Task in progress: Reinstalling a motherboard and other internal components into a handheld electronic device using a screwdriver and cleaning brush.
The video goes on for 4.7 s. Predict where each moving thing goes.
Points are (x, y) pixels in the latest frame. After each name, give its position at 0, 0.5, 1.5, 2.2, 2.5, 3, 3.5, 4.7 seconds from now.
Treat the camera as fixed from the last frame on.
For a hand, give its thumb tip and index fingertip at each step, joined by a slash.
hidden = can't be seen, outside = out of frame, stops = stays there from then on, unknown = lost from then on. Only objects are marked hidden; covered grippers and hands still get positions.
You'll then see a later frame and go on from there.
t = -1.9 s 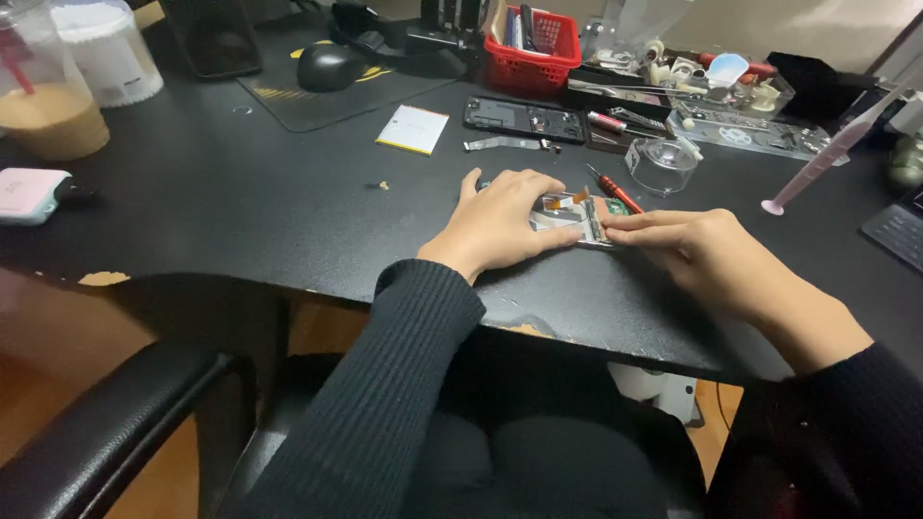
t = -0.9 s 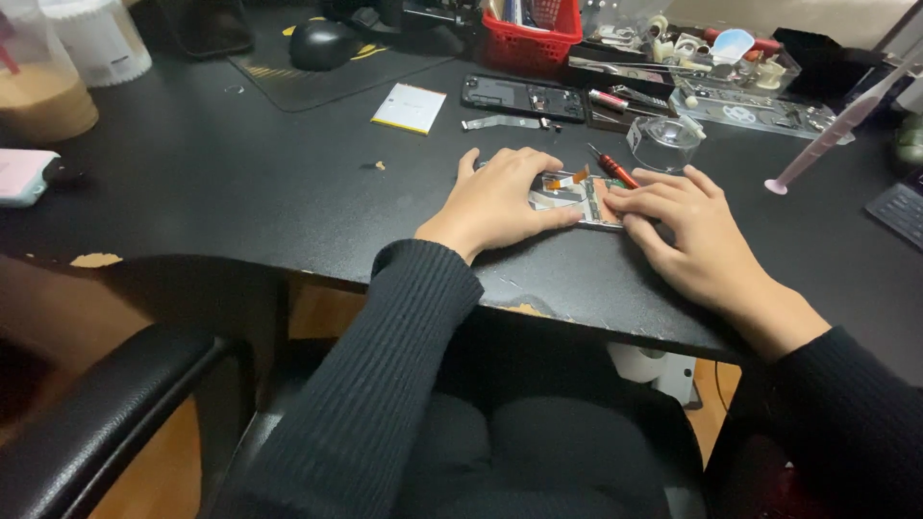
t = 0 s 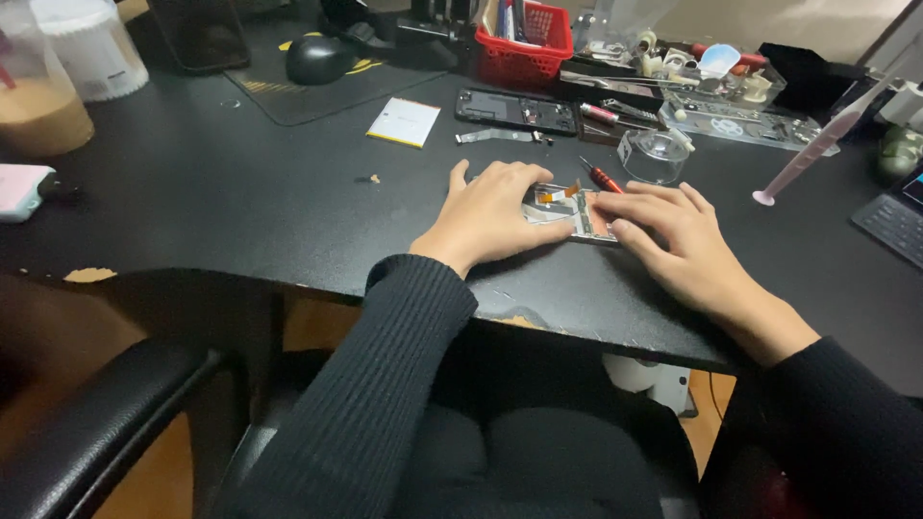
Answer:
gray flex ribbon cable: (493, 136) (493, 136) (560, 151) (537, 178) (523, 184) (513, 193) (516, 195) (522, 191)
left hand: (580, 230)/(550, 179) (465, 88)/(449, 107) (525, 143)/(512, 151) (512, 153)/(506, 177) (479, 156)/(477, 165) (484, 177)/(480, 172) (488, 186)/(481, 174) (493, 186)/(484, 177)
right hand: (613, 223)/(595, 204) (639, 212)/(618, 201) (620, 188)/(631, 140) (569, 181)/(563, 192) (553, 184)/(545, 193) (539, 191)/(529, 197) (538, 191)/(532, 197) (558, 188)/(548, 182)

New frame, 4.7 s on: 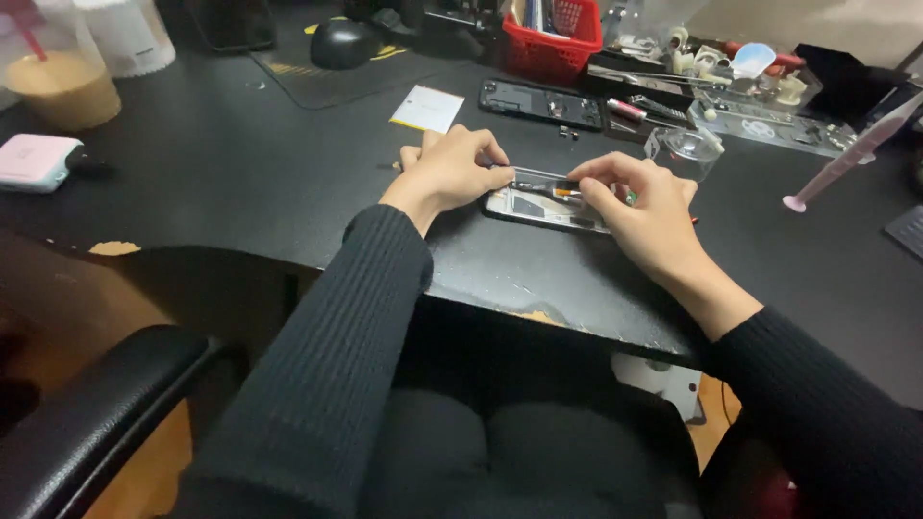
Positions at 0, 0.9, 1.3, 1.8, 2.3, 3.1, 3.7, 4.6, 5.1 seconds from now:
left hand: (513, 178)/(504, 168) (504, 175)/(504, 166) (507, 176)/(508, 162) (507, 176)/(508, 163) (506, 175)/(507, 163) (507, 173)/(508, 164) (505, 173)/(506, 165) (508, 160)/(505, 163) (502, 161)/(512, 176)

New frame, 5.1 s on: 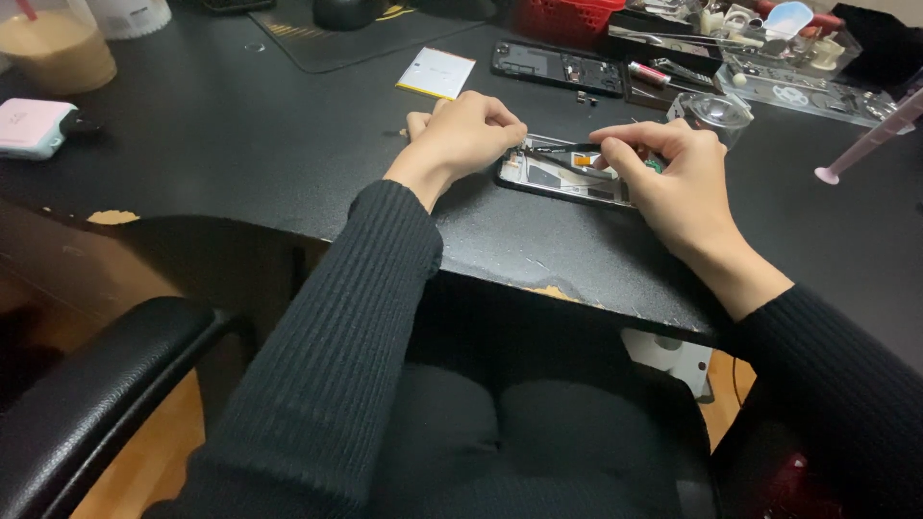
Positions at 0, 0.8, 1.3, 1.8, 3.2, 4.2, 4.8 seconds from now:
gray flex ribbon cable: (561, 148) (562, 151) (561, 151) (563, 151) (588, 164) (601, 161) (610, 174)
left hand: (517, 128)/(527, 144) (526, 138)/(525, 137) (525, 147)/(525, 132) (523, 152)/(524, 131) (574, 115)/(568, 99) (607, 163)/(609, 161) (614, 174)/(602, 182)
right hand: (608, 141)/(590, 145) (601, 147)/(586, 151) (606, 145)/(593, 139) (606, 145)/(592, 140) (627, 163)/(625, 170) (666, 152)/(660, 141) (685, 170)/(645, 173)

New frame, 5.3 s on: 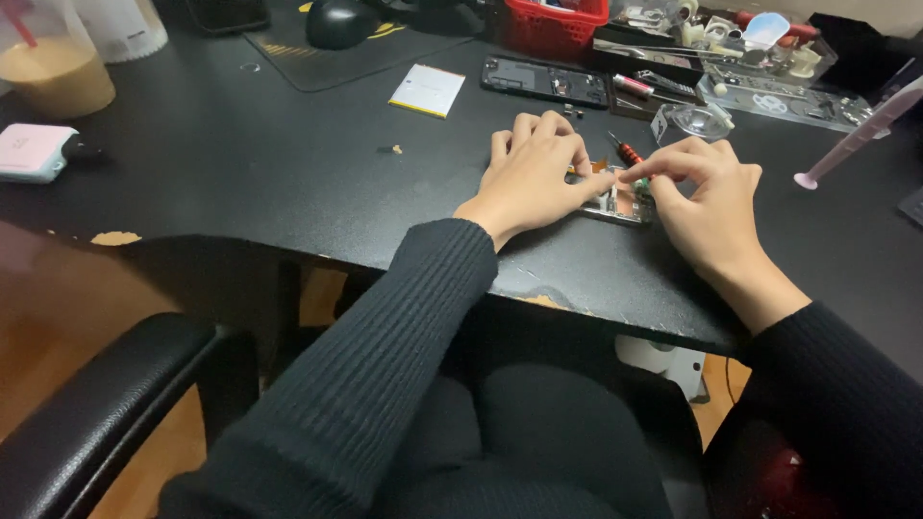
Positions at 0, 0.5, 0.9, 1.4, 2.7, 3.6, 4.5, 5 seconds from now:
gray flex ribbon cable: (594, 182) (589, 178) (586, 181) hidden hidden hidden (573, 187) (567, 193)
left hand: (621, 177)/(580, 190) (621, 187)/(574, 166) (627, 183)/(572, 154) (611, 177)/(573, 166) (611, 199)/(567, 132) (604, 208)/(561, 135) (611, 182)/(560, 131) (603, 198)/(558, 130)
right hand: (666, 181)/(620, 183) (659, 185)/(617, 180) (647, 214)/(632, 180) (612, 220)/(623, 149) (604, 224)/(626, 146) (605, 229)/(631, 147) (602, 226)/(616, 185) (599, 221)/(615, 191)

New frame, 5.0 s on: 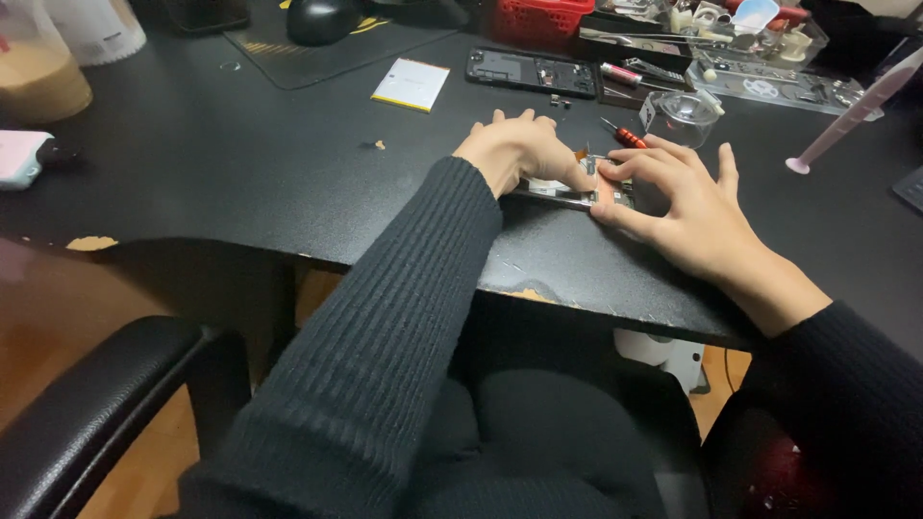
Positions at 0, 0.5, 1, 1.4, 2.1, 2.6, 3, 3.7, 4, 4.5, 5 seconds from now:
left hand: (591, 189)/(545, 122) (599, 193)/(546, 122) (597, 194)/(551, 125) (591, 193)/(556, 131) (603, 191)/(551, 126) (593, 191)/(551, 126) (590, 195)/(550, 126) (594, 183)/(550, 127) (587, 176)/(581, 177) (589, 193)/(575, 197) (590, 179)/(565, 195)

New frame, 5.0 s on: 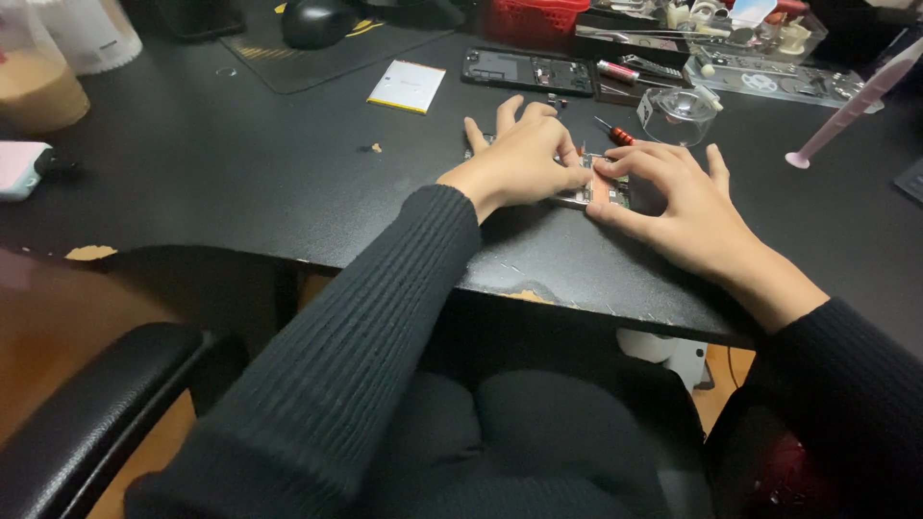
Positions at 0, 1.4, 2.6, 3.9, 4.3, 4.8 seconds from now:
left hand: (586, 177)/(561, 194) (587, 185)/(545, 130) (583, 155)/(567, 169) (593, 174)/(553, 125) (618, 167)/(546, 86) (590, 173)/(562, 177)

